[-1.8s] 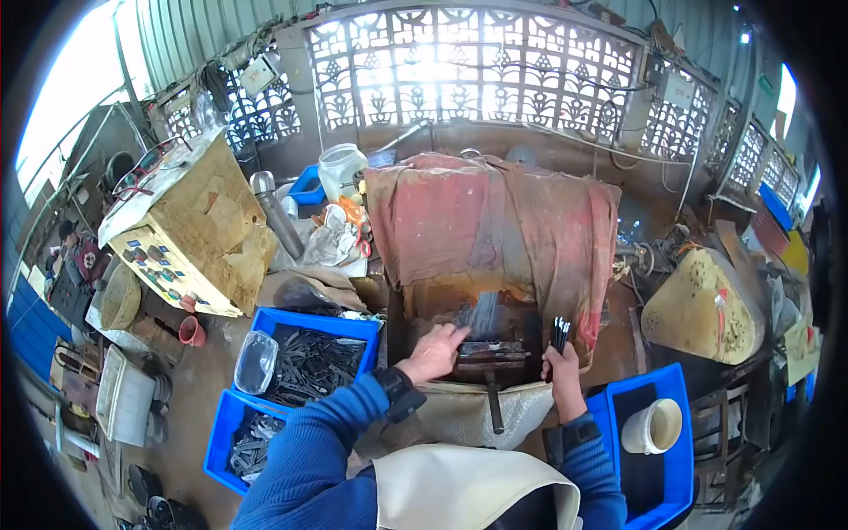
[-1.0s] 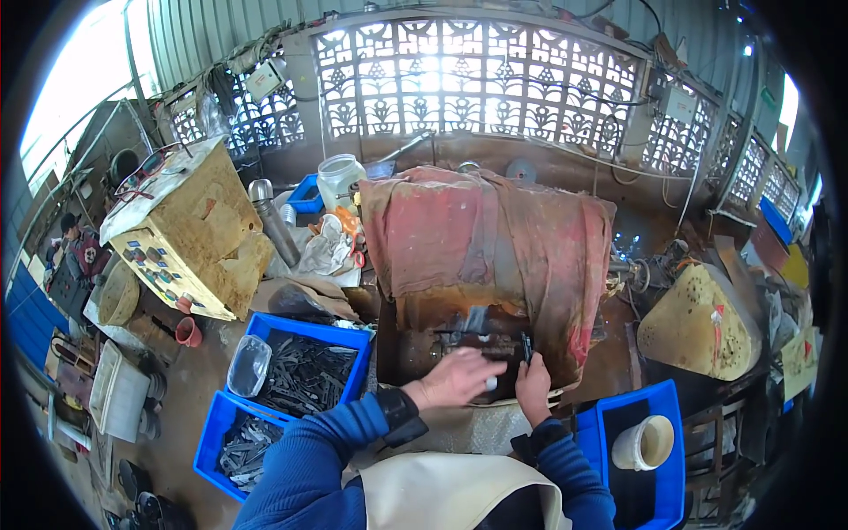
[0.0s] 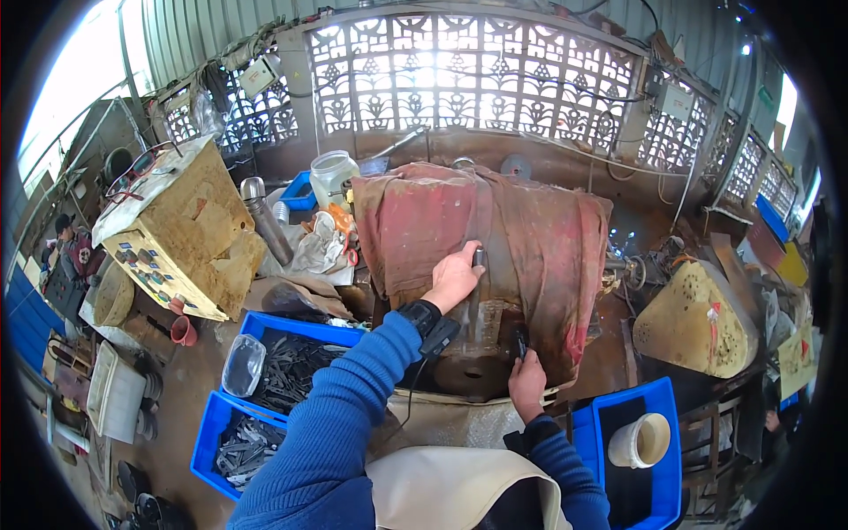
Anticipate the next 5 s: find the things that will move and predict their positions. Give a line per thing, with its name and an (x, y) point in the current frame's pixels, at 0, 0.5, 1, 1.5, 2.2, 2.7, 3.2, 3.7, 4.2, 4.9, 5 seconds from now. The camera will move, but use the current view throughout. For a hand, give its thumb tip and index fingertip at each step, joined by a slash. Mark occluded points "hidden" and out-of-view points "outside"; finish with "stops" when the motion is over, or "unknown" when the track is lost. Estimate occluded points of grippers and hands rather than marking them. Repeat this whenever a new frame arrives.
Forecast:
bundle of dark metal blades: (521, 344) (518, 345) (516, 347) (517, 346) (517, 347) (527, 341) (513, 352) (501, 365) (552, 381) hidden hidden
left hand: (484, 270)/(478, 248) (462, 336)/(463, 325) (446, 371)/(447, 364) (447, 371)/(446, 367) (444, 374)/(443, 372) (446, 365)/(443, 363) (450, 368)/(450, 362) (502, 362)/(506, 365) (558, 380)/(559, 384) (578, 376)/(579, 365) (569, 370)/(569, 356)
right hand: (519, 361)/(526, 355) (515, 361)/(524, 355) (513, 363)/(521, 358) (511, 363)/(519, 360) (510, 366)/(517, 362) (519, 358)/(521, 353) (509, 372)/(510, 371) (493, 389)/(493, 381) (542, 409)/(554, 394) (626, 506)/(622, 510) (619, 503)/(615, 507)

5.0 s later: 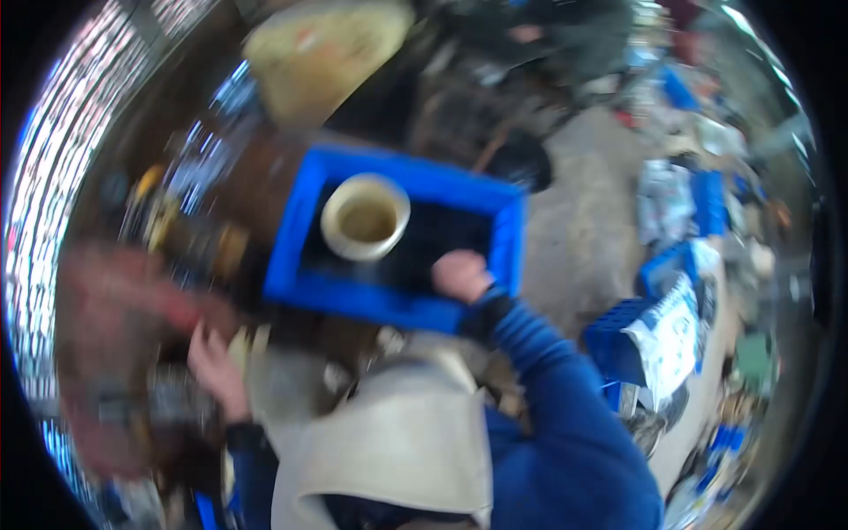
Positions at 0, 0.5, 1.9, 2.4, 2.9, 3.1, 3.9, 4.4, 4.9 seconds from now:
bundle of dark metal blades: hidden hidden (391, 228) (439, 238) (482, 269) (480, 272) hidden hidden hidden
left hand: (209, 342)/(196, 333) (201, 328)/(182, 319) (205, 327)/(189, 320) (204, 328)/(189, 319) (207, 329)/(192, 320) (207, 328)/(191, 319) (207, 326)/(191, 317) (210, 327)/(194, 320) (204, 348)/(196, 345)
right hand: (438, 271)/(441, 275) (438, 281)/(439, 282) (404, 242)/(405, 237) (443, 258)/(449, 254) (480, 282)/(480, 287) (481, 281)/(480, 284) (475, 298)/(476, 302) (474, 308)/(477, 308) (536, 305)/(536, 304)

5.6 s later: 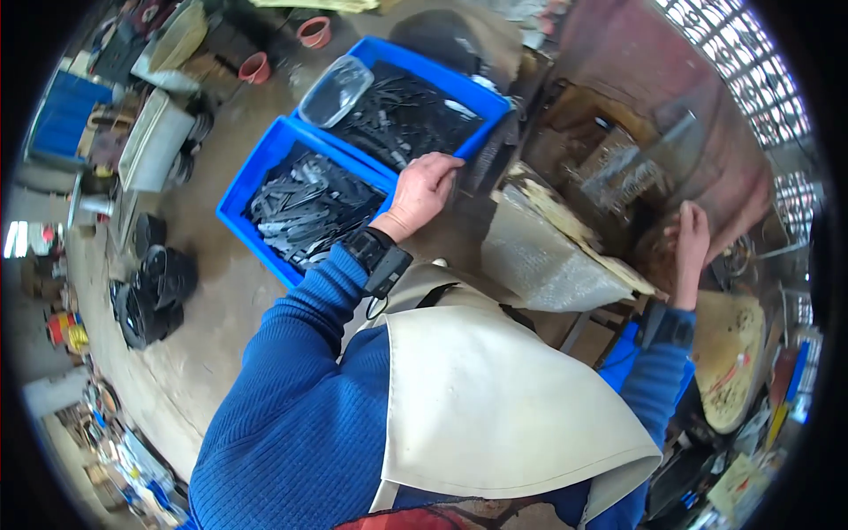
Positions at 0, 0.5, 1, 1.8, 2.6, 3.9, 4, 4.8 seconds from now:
metal clamp fixture with lever handle: (633, 164) (633, 164) (633, 164) (633, 164) (630, 169) (631, 171) (631, 171) (608, 230)
dark flat metal blade: hidden hidden hidden (420, 107) (593, 160) (573, 167) (575, 164) (587, 164)
left hand: (452, 174)/(460, 166) (350, 167)/(351, 160) (414, 145)/(417, 143) (424, 104)/(422, 107) (562, 164)/(591, 152) (552, 167)/(565, 166) (553, 167)/(566, 166) (574, 175)/(569, 172)
right hand: (689, 207)/(685, 207) (684, 107)/(689, 135) (681, 109)/(688, 142) (685, 117)/(690, 150) (676, 115)/(689, 138) (679, 123)/(687, 136) (680, 129)/(687, 140) (580, 294)/(587, 284)

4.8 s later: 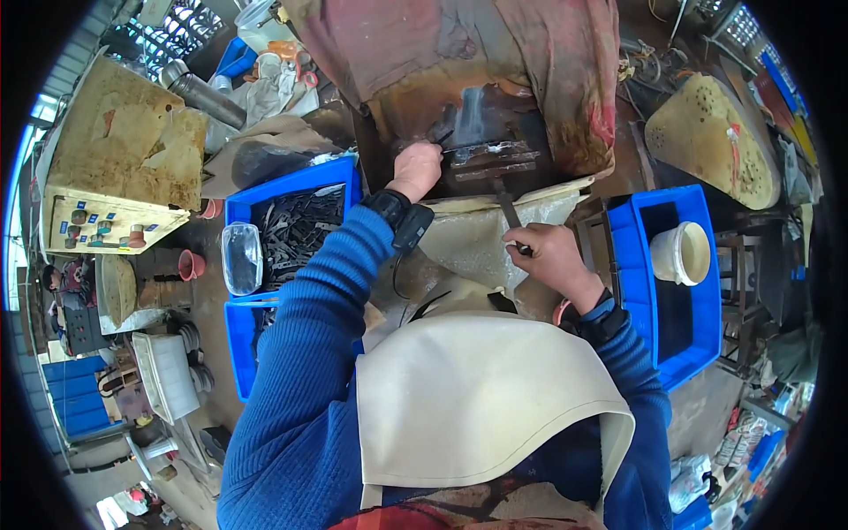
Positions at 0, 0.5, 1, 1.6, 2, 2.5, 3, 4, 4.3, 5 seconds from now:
metal clamp fixture with lever handle: (497, 176) (496, 175) (496, 175) (496, 175) (496, 175) (495, 176) (494, 135) (470, 101) stops
dark flat metal blade: (490, 148) (490, 148) (546, 113) (539, 128) (539, 127) (539, 132) (540, 131) stops
dark flat metal blade: (441, 139) (448, 126) (453, 124) (476, 145) (483, 147) (480, 146) hidden hidden hidden hidden
left hand: (440, 159)/(436, 159) (431, 150)/(427, 154) (443, 151)/(454, 133) (450, 155)/(470, 144) (441, 160)/(465, 149) (506, 239)/(528, 226) (510, 133)/(508, 114) (430, 53)/(415, 33) (290, 191)/(288, 191) (334, 234)/(337, 224)
right hand: (514, 252)/(512, 239) (517, 193)/(515, 190) (531, 118)/(526, 122) (541, 139)/(548, 142) (542, 141)/(549, 145) (543, 142)/(551, 146) (544, 142)/(552, 148) (542, 143)/(549, 147) (545, 139)/(553, 142) (538, 136)/(546, 138)

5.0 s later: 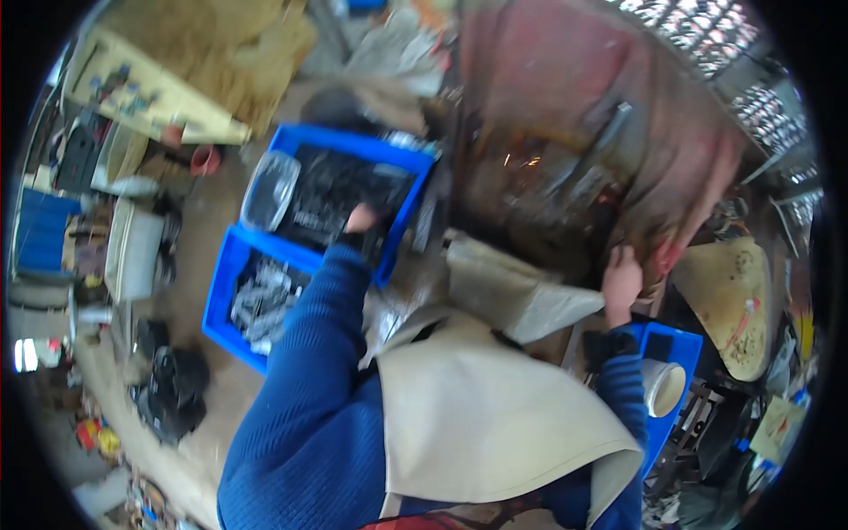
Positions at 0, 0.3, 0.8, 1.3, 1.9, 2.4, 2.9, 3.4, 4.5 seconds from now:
dark flat metal blade: hidden hidden (369, 193) (528, 194) (515, 189) (518, 195) (518, 201) stops
left hand: (385, 217)/(393, 208) (392, 230)/(389, 227) (377, 199)/(379, 206) (513, 213)/(517, 201) (503, 208)/(499, 201) (504, 211)/(500, 207) (502, 215)/(500, 209) stops
right hand: (616, 249)/(619, 253) (616, 263)/(618, 270) (610, 264)/(612, 269) stops

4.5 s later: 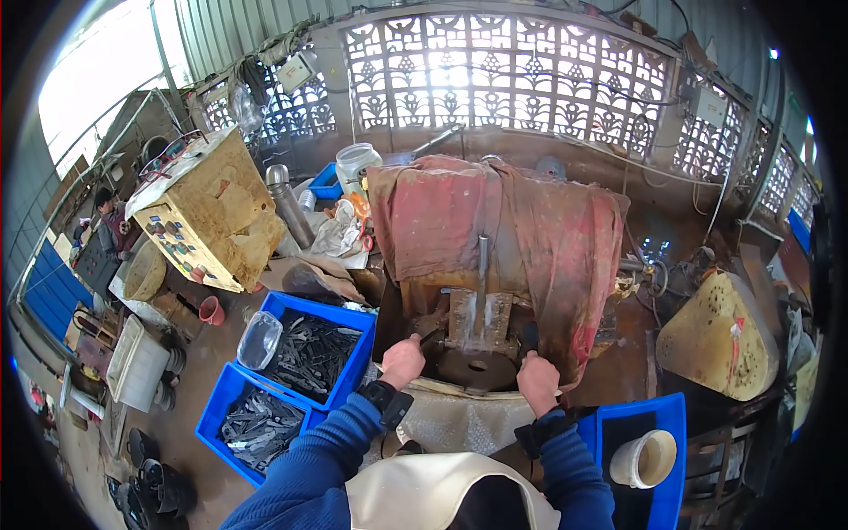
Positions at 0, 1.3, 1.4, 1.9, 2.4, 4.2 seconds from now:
dark flat metal blade: (529, 341) (530, 340) (526, 339) (483, 241) (479, 233) (472, 231)
right hand: (526, 362)/(530, 365) (526, 361)/(531, 364) (527, 353)/(531, 356) (479, 251)/(494, 244) (477, 239)/(487, 240) (474, 241)/(485, 242)

